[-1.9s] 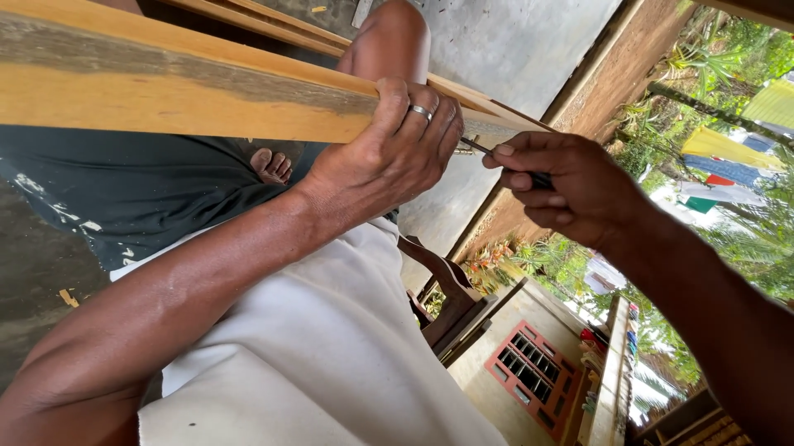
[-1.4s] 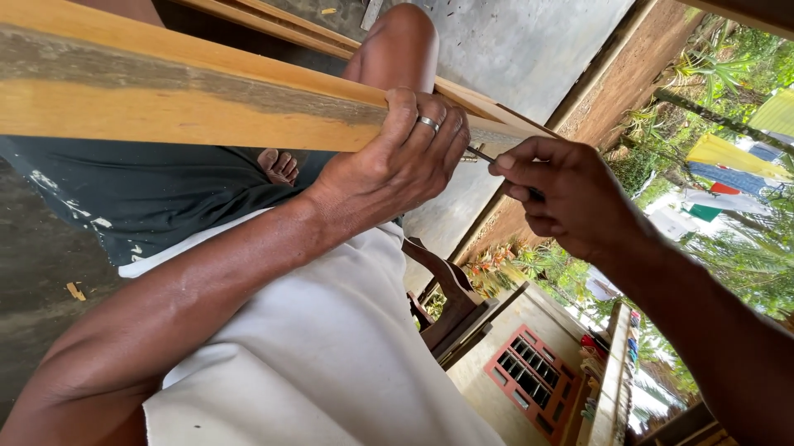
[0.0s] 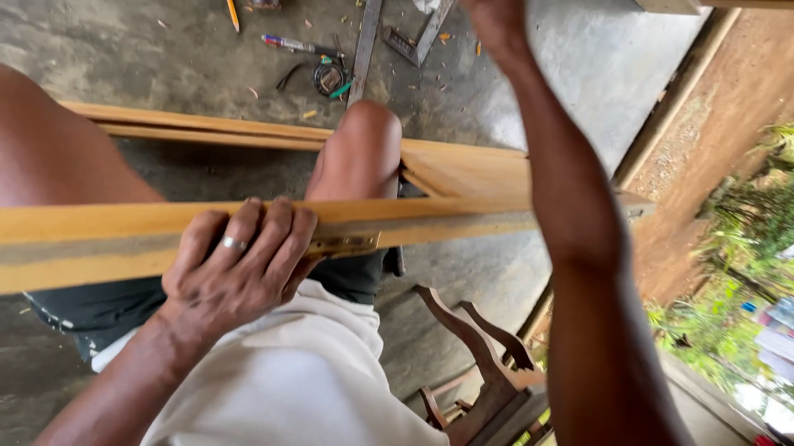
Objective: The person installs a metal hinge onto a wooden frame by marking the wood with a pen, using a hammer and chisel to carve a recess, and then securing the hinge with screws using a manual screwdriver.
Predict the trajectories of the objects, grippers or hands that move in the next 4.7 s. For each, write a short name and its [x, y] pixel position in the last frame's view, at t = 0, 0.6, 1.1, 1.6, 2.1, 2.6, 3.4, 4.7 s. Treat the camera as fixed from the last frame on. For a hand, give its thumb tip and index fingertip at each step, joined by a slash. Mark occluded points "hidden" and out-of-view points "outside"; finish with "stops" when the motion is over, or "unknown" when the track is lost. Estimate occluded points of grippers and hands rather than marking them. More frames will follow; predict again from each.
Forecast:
wooden door frame: [323, 228] [329, 227] [317, 251] [292, 270] [247, 270] [243, 272] [251, 268] [326, 248]
black-handled screwdriver: [412, 82] [373, 10] [496, 156] [433, 279] [418, 280] [405, 290] [427, 288] [414, 309]
brass hinge: [344, 244] [344, 244] [338, 265] [327, 286] [304, 294] [299, 295] [308, 292] hidden
small brass screw: hidden hidden hidden [379, 266] [369, 260] [361, 267] [366, 276] hidden
left hand: [324, 255]/[301, 209] [312, 241]/[302, 209] [319, 269]/[296, 225] [306, 271]/[283, 246] [253, 277]/[262, 254] [250, 278]/[262, 249] [262, 273]/[269, 246] [369, 265]/[360, 256]
right hand: outside [359, 17]/[363, 19] [429, 150]/[439, 148] [386, 267]/[388, 256] [379, 259]/[379, 257] [374, 265]/[373, 262] [381, 282]/[409, 254] [423, 320]/[423, 308]

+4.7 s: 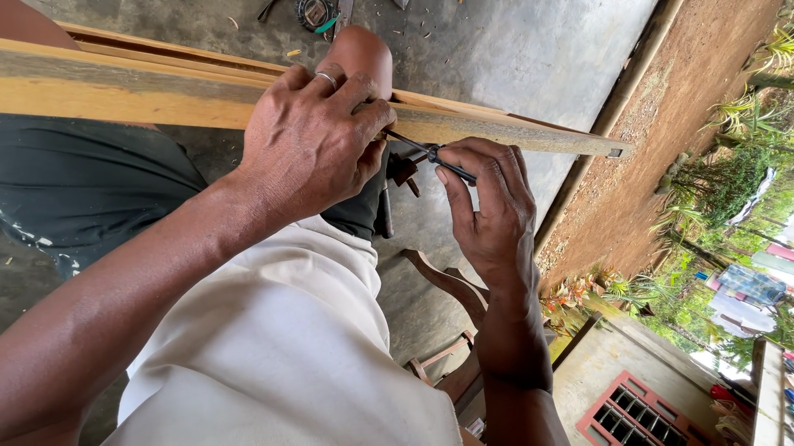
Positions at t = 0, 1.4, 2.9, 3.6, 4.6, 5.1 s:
wooden door frame: [341, 111] [332, 109] [335, 109] [271, 108] [194, 94] [215, 96]
black-handled screwdriver: [434, 155] [455, 163] [430, 148] [411, 142] [435, 143] [428, 134]
brass hinge: hidden hidden hidden [340, 128] [321, 130] [328, 126]
left hand: [384, 130]/[374, 121] [371, 116]/[371, 125] [366, 114]/[373, 118] [279, 93]/[231, 92] [279, 104]/[263, 92] [292, 90]/[291, 87]
right hand: [443, 166]/[443, 153] [463, 181]/[470, 156] [436, 159]/[427, 130] [410, 156]/[413, 131] [420, 158]/[437, 139] [425, 133]/[431, 132]

